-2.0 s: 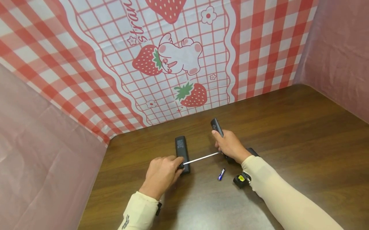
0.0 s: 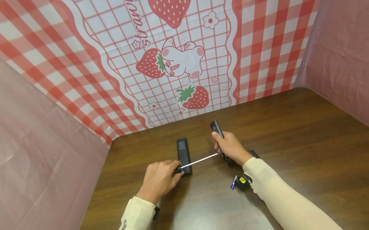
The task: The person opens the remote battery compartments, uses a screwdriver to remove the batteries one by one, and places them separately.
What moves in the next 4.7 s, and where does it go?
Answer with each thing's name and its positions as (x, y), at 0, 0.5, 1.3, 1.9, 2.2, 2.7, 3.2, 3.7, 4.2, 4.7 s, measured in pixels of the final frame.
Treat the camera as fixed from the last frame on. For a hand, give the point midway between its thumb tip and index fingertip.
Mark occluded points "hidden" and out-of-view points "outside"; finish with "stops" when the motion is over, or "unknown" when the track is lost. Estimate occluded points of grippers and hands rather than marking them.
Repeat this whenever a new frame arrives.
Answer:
black and yellow screwdriver: (182, 167) (181, 168) (178, 170) (172, 170) (170, 171) (165, 172) (154, 171) (149, 172) stops
left hand: (185, 168) (183, 170) (181, 174) (175, 174) (173, 176) (168, 176) (159, 174) (155, 171) stops

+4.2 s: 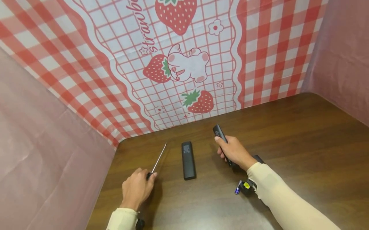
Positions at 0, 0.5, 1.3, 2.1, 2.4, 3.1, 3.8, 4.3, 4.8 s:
left hand: (158, 173) (158, 173) (160, 176) (158, 171) (160, 169) (170, 165) (180, 166) (182, 164) (183, 164)

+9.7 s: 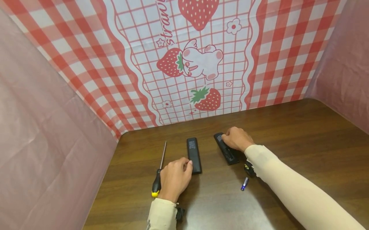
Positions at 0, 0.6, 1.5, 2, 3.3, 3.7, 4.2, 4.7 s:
right hand: (228, 137) (212, 142) (200, 151) (196, 153) (195, 152) (194, 152) (195, 147) (199, 144)

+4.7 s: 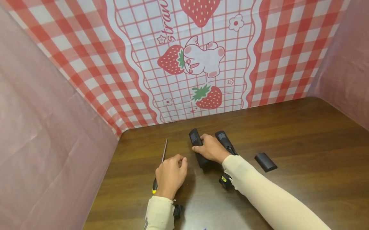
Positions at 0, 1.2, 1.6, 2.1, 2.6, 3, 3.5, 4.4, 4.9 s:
left hand: (189, 158) (191, 159) (192, 156) (195, 145) (199, 137) stops
right hand: (200, 143) (202, 142) (203, 143) (201, 143) (202, 143) (201, 144) (201, 149) (201, 151) (202, 151)

